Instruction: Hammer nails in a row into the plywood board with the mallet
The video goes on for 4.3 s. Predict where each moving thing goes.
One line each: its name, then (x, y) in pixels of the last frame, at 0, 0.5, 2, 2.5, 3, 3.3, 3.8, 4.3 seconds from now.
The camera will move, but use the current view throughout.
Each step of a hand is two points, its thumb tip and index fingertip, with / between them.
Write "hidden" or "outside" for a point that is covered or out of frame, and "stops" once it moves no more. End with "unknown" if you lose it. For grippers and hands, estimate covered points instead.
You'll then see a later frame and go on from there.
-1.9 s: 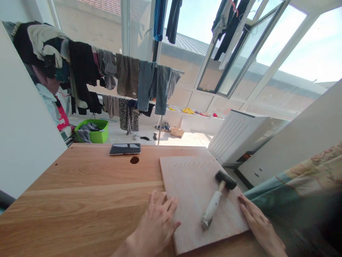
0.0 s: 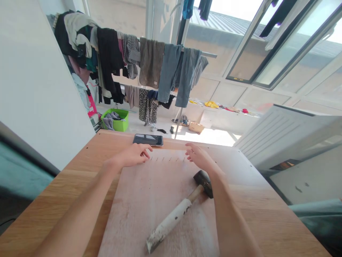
bunch of metal nails: (166, 160) (166, 160) (163, 162) (160, 164) (157, 169) (155, 173) (149, 178) (149, 178)
left hand: (146, 160)/(152, 154) (151, 156)/(153, 157) (168, 162)/(168, 163) (162, 166)/(161, 168) (161, 167)/(158, 170) (160, 167)/(157, 169) (161, 166)/(157, 167) (152, 168)/(154, 167)
right hand: (188, 150)/(184, 146) (184, 160)/(179, 151) (169, 167)/(165, 170) (167, 168)/(161, 170) (166, 171)/(159, 173) (165, 173)/(158, 172) (163, 164)/(159, 163) (166, 163)/(161, 160)

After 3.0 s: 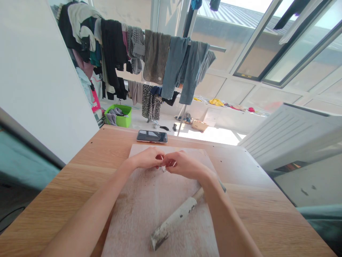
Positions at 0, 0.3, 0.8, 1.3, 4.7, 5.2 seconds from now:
bunch of metal nails: (163, 166) (162, 170) (164, 189) stops
left hand: (165, 164)/(163, 167) (164, 164)/(162, 166) (166, 163)/(162, 164) (156, 165)/(158, 164) (143, 172)/(151, 171) (155, 187)/(162, 188)
right hand: (171, 168)/(164, 170) (170, 170)/(163, 169) (168, 162)/(164, 160) (171, 160)/(166, 157) unknown

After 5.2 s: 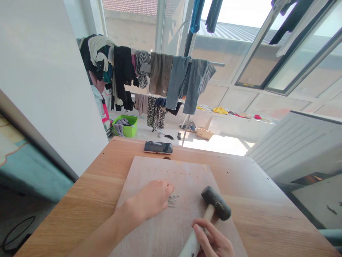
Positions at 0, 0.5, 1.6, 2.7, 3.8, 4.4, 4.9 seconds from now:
rubber mallet with white handle: hidden (217, 221) (224, 208) (228, 216) stops
left hand: (163, 198)/(169, 199) (163, 188)/(166, 190) (199, 175)/(201, 174) (198, 175)/(199, 176) stops

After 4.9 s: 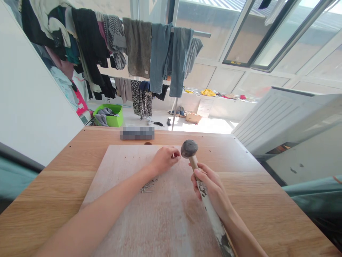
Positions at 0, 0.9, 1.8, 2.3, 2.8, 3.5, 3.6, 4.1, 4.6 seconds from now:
left hand: (179, 157)/(181, 160) (179, 158)/(181, 159) (183, 160)/(180, 158) (148, 175)/(147, 174) (156, 188)/(154, 185) (173, 153)/(171, 153) (173, 153)/(172, 150) (172, 155)/(174, 154) (174, 156)/(173, 155)

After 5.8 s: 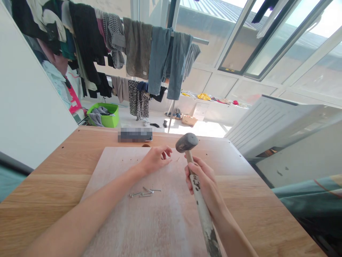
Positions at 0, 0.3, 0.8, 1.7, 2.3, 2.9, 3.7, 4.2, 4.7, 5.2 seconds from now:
rubber mallet with white handle: (198, 191) (192, 193) (190, 194) (190, 196) (191, 196) (190, 193) (190, 194) (189, 195) (185, 196) (182, 198)
left hand: (171, 160)/(172, 155) (169, 160)/(173, 154) (170, 160)/(174, 152) (170, 160)/(174, 152) (173, 162)/(174, 151) (156, 195)/(155, 190) (161, 156)/(164, 152) (161, 157)/(162, 157) stops
right hand: (189, 163)/(186, 161) (185, 169)/(183, 168) (182, 171)/(177, 160) (180, 172)/(176, 166) (182, 170)/(180, 172) (182, 171)/(180, 165) (182, 171)/(179, 165) (181, 175)/(177, 164) (178, 175)/(174, 162) (175, 176)/(171, 164)

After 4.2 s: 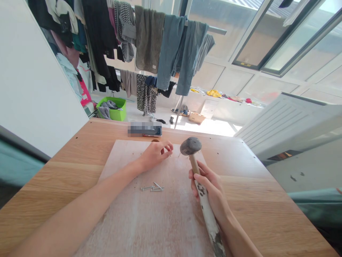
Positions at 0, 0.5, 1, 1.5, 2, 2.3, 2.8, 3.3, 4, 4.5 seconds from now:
rubber mallet with white handle: (202, 193) (197, 193) (195, 195) (195, 195) (196, 194) (198, 192) (199, 192) (198, 192) (203, 191) (179, 193)
left hand: (171, 153)/(172, 152) (171, 155)/(172, 150) (169, 155)/(172, 150) (168, 155)/(173, 150) (170, 156)/(173, 151) (168, 159)/(167, 157) (154, 186)/(156, 186) (163, 151)/(166, 148) (163, 155)/(165, 152) (161, 156)/(166, 152)
right hand: (194, 172)/(189, 160) (191, 172)/(186, 159) (188, 172)/(182, 160) (188, 173)/(182, 160) (189, 172)/(183, 160) (193, 170)/(189, 158) (193, 170)/(189, 158) (193, 169)/(189, 157) (195, 165)/(191, 154) (176, 167)/(173, 156)

